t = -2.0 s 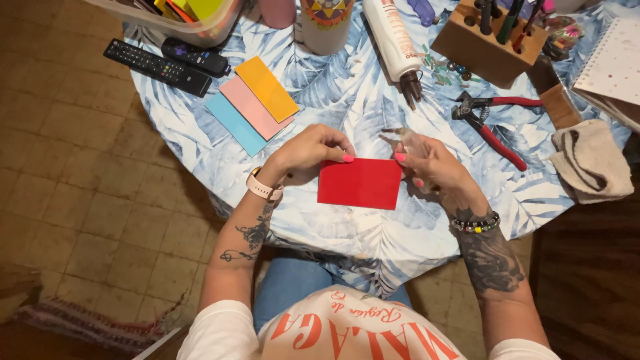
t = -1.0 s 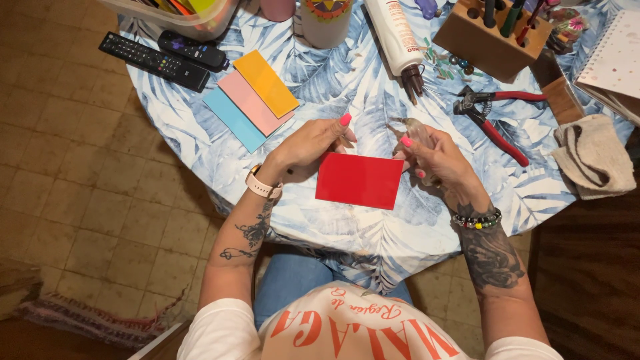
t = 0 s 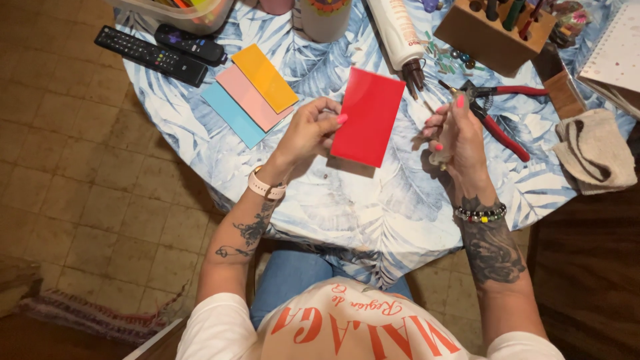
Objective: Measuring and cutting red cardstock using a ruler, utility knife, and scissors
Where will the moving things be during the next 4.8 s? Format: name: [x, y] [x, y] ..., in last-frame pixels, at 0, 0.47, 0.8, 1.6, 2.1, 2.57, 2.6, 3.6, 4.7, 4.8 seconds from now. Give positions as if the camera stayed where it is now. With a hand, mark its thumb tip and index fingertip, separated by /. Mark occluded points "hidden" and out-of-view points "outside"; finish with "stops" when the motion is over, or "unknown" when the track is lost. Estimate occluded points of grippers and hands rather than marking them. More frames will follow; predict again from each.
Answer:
red rectangular glass sheet: [367, 117] [363, 149] stops
clear-handled glass cutter: [447, 128] [420, 159] [408, 187] [391, 234] [391, 233] [411, 195] [410, 194] [401, 193] stops
left hand: [343, 118]/[341, 113] [340, 154]/[335, 140] [350, 199]/[333, 154] [370, 232]/[369, 224] [366, 232]/[355, 230] [347, 203]/[323, 154] [347, 203]/[322, 154] [347, 213]/[333, 160] [351, 216]/[333, 158] [351, 216]/[333, 158]
right hand: [460, 97]/[438, 109] [414, 151]/[408, 152] [404, 192]/[406, 178] [391, 244]/[392, 230] [390, 242]/[381, 224] [407, 205]/[410, 187] [407, 204]/[409, 186] [402, 204]/[404, 186] stops

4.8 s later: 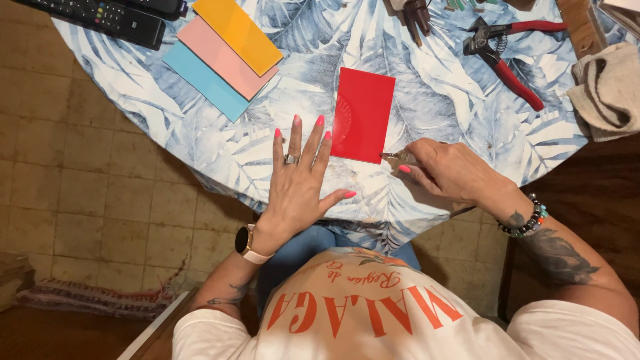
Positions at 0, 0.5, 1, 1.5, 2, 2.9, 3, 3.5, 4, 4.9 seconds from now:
clear-handled glass cutter: [406, 160] [405, 159] [403, 160] [401, 159] [400, 159] [392, 156] [391, 157] [384, 156] [376, 154] [353, 147]
right hand: [408, 171]/[411, 151] [406, 172]/[415, 157] [404, 169]/[412, 159] [402, 171]/[415, 162] [399, 171]/[410, 162] [392, 170]/[404, 159] [391, 170]/[405, 159] [383, 171]/[397, 158] [376, 169]/[389, 156] [352, 166]/[367, 148]

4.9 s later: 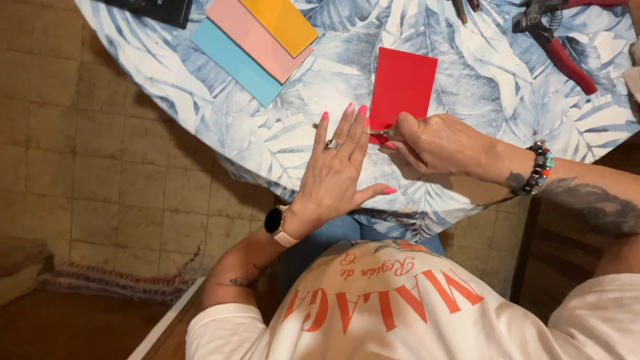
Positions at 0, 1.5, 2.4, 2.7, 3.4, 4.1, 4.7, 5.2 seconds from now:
red rectangular glass sheet: [402, 98] [402, 98] [402, 98] [402, 98] [407, 98] [415, 119] [391, 51] [408, 61]
clear-handled glass cutter: [393, 133] [480, 151] [595, 106] stops
black-handled pliers: hidden hidden hidden hidden hidden [547, 68] [506, 95] [489, 129]
left hand: [396, 192]/[370, 125] [392, 176]/[381, 122] [383, 164]/[414, 58] [383, 163]/[416, 50] [396, 159]/[444, 43] [417, 135]/[395, 86] [380, 75]/[364, 16] [394, 81]/[383, 25]
right hand: [393, 153]/[409, 134] [462, 163]/[478, 142] outside unknown

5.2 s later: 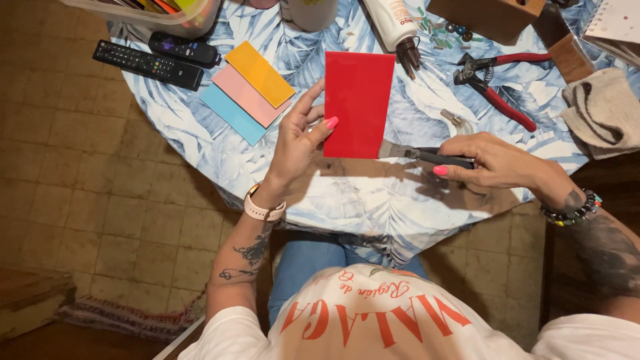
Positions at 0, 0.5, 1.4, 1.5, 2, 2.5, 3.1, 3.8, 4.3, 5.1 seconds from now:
red rectangular glass sheet: [356, 105] [365, 107] [366, 109] [366, 108] [366, 104] [363, 99] [359, 101] [363, 105] [366, 102] [366, 92]
black-handled pliers: [425, 155] [415, 158] [412, 158] [411, 157] [410, 157] [406, 153] [399, 154] [404, 157] [402, 155] [399, 147]
left hand: [332, 117]/[324, 80] [339, 121]/[332, 83] [340, 121]/[333, 82] [339, 121]/[332, 82] [337, 118]/[339, 91] [340, 134]/[345, 156] [327, 111]/[328, 134] [341, 143]/[341, 133] [335, 112]/[335, 130] [336, 88]/[334, 104]
right hand: [439, 173]/[458, 170] [430, 174]/[446, 174] [426, 173]/[441, 174] [426, 174]/[442, 174] [424, 176]/[442, 174] [423, 174]/[433, 171] [423, 173]/[426, 165] [427, 176]/[429, 169] [422, 174]/[426, 168] [416, 166]/[421, 161]

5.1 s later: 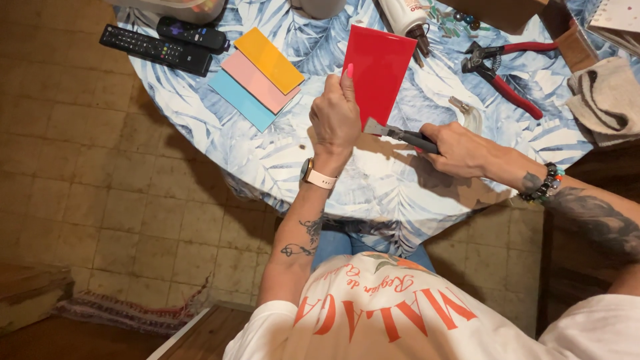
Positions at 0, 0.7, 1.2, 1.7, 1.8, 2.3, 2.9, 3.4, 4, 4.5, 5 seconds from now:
red rectangular glass sheet: [376, 80] [375, 81] [375, 82] [369, 78] [366, 79] [353, 96] [352, 93] [396, 108] [388, 115] stops
black-handled pliers: [407, 136] [405, 139] [404, 140] [411, 145] [416, 147] [453, 155] [502, 137] [533, 125] [526, 111] [475, 101] [475, 101]
narrow red glass strip: hidden hidden hidden [363, 130] [365, 133] [355, 129] [355, 129] [355, 129] [343, 138] stops
left hand: [348, 73]/[344, 91] [346, 74]/[343, 93] [345, 75]/[345, 94] [340, 76]/[345, 92] [338, 74]/[345, 93] [337, 89]/[327, 113] [334, 98]/[332, 108] [386, 116]/[381, 119] [336, 147]/[334, 141] [332, 152]/[330, 138] [341, 147]/[340, 139]
right hand: [424, 154]/[428, 149] [424, 155]/[426, 150] [423, 157]/[426, 152] [425, 159]/[422, 154] [430, 163]/[428, 161] [456, 166]/[447, 164] [478, 157]/[466, 138] [497, 143]/[489, 130] [500, 142]/[525, 116] [463, 146]/[483, 118] [402, 149]/[413, 118]

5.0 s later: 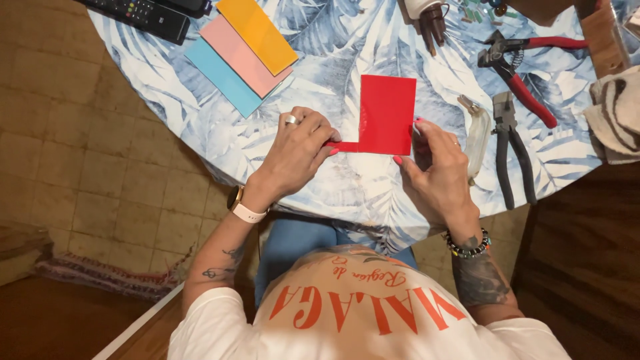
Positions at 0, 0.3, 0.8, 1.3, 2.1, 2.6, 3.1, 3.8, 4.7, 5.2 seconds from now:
clear-handled glass cutter: [477, 138] [477, 138] [477, 138] [477, 138] [477, 138] [477, 138] [477, 138] [447, 138] [431, 160] [430, 160]
narrow red glass strip: [339, 147] [336, 147] [328, 142] stops
left hand: [335, 148]/[335, 138] [335, 148]/[333, 142] [307, 165]/[298, 142] [331, 184]/[320, 143] [333, 184]/[318, 144] [333, 183]/[317, 144] [334, 191]/[315, 149] [404, 224]/[393, 172] stops
right hand: [402, 155]/[419, 123] [395, 163]/[410, 131] [394, 163]/[398, 74] [387, 165]/[397, 78] [385, 168]/[396, 84] [383, 168]/[396, 84] [477, 96]/[503, 69] [448, 148]/[445, 115] [434, 169]/[445, 161] [433, 171]/[437, 156]

